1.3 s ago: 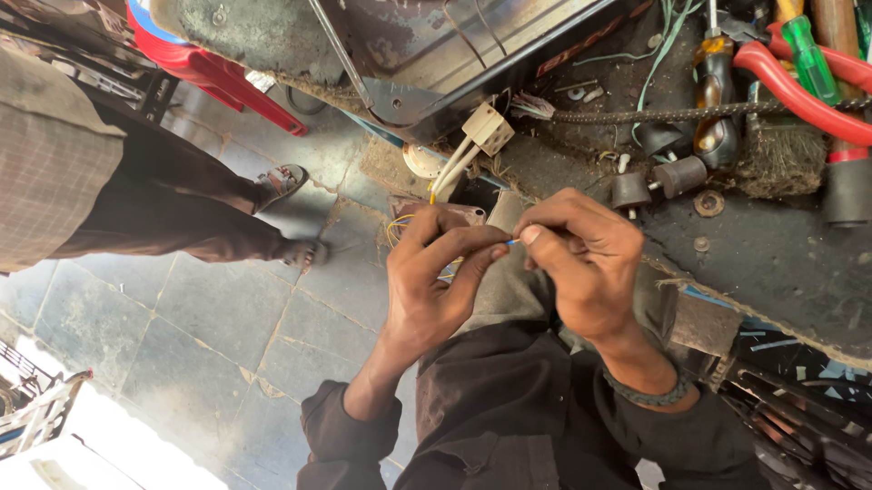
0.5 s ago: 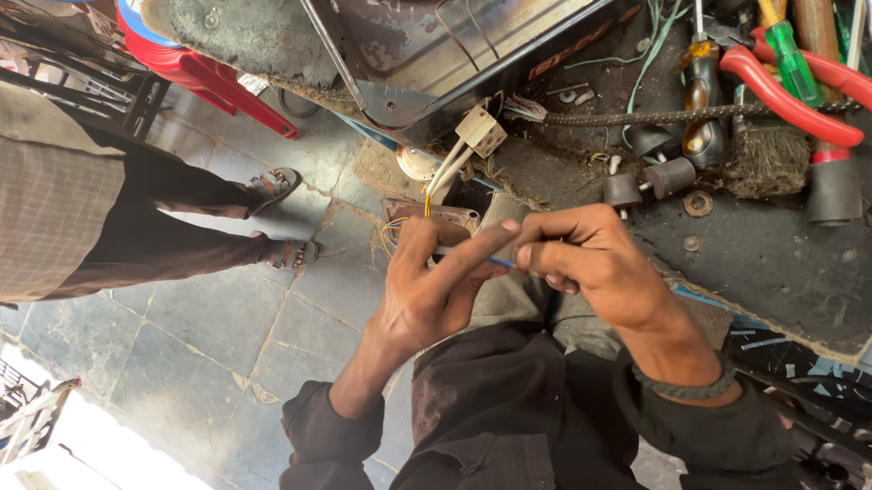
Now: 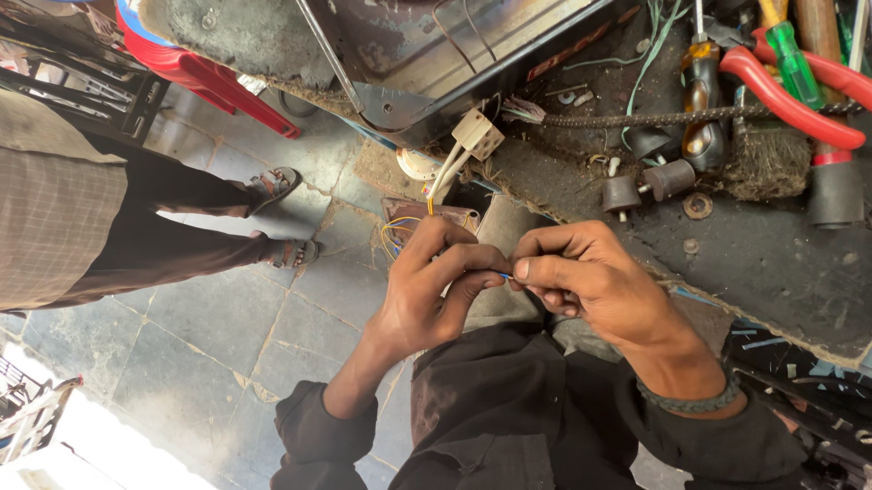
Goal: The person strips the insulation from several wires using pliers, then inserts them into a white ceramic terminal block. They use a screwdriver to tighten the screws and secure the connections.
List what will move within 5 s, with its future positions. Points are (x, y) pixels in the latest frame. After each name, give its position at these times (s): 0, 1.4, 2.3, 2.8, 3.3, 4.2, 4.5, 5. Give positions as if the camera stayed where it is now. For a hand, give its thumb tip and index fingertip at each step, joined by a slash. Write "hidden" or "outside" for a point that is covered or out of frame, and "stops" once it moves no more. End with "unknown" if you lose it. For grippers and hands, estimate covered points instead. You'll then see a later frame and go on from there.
blue insulated wire: (505, 276) (526, 308) (530, 306) (527, 299) (528, 299) (529, 300) (528, 296) (520, 282)
left hand: (498, 278)/(499, 262) (486, 290)/(517, 290) (520, 301)/(523, 290) (511, 301)/(518, 284) (512, 307)/(528, 290) (528, 294)/(519, 284) (526, 292)/(516, 283) (512, 285)/(506, 267)
right hand: (524, 267)/(520, 286) (541, 305)/(535, 315) (544, 311)/(540, 313) (544, 303)/(544, 290) (553, 307)/(544, 315) (545, 304)/(541, 298) (548, 301)/(544, 298) (537, 290)/(534, 275)

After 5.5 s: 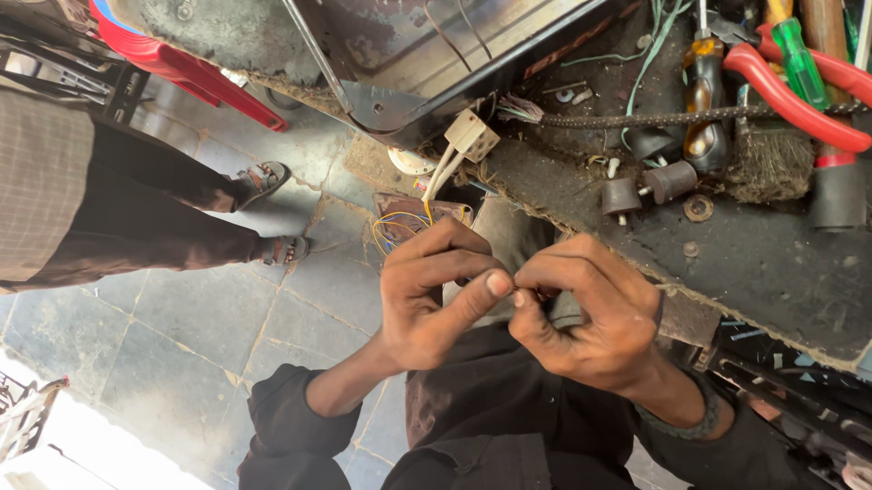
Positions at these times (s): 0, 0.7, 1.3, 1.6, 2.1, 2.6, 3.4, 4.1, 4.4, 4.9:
blue insulated wire: hidden hidden (452, 172) (449, 172) (454, 168) (460, 170) (490, 153) (473, 205) (466, 215) (419, 189)
small metal screw: (564, 87) (564, 87) hidden hidden hidden (584, 43) (577, 131) (527, 196) (504, 184) hidden
left hand: (504, 287)/(503, 275) (471, 225)/(485, 228) (472, 185)/(488, 154) (462, 186)/(478, 156) (468, 182)/(486, 155) (483, 174)/(496, 155) (536, 160)/(534, 157) (517, 206)/(510, 195) (507, 220)/(504, 207) (469, 172)/(441, 137)
right hand: (513, 283)/(527, 272) (594, 180)/(599, 173) (581, 94)/(596, 74) (580, 91)/(598, 72) (594, 74)/(599, 67) (589, 61)/(613, 39) (580, 157)/(579, 141) (529, 226)/(536, 173) (511, 207)/(524, 183) (486, 149)/(496, 145)

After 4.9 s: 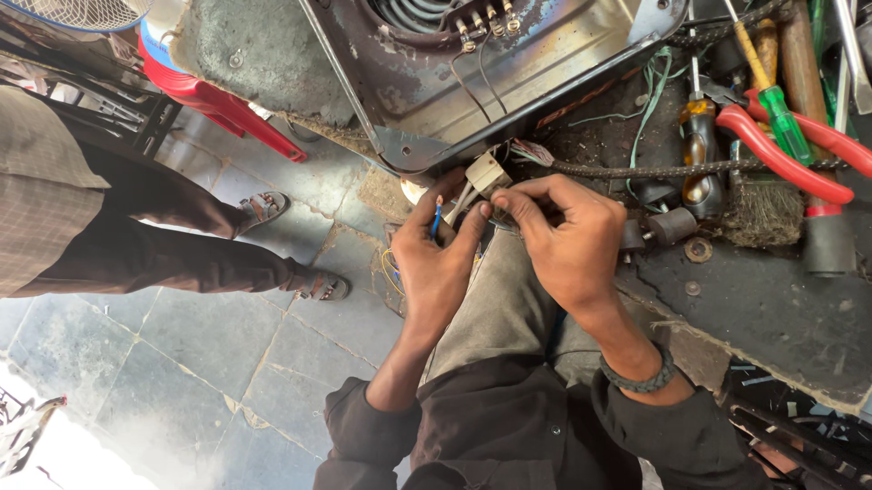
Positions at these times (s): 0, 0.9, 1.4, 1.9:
blue insulated wire: (436, 220) (453, 220) (458, 184) (477, 180)
white ceramic terminal block: (486, 174) (493, 196) (484, 186) (491, 188)
left hand: (483, 209)/(458, 175) (497, 214)/(483, 185) (454, 202)/(454, 177) (468, 197)/(465, 174)
right hand: (501, 189)/(510, 186) (530, 189)/(480, 158) (514, 190)/(494, 163) (514, 187)/(496, 161)

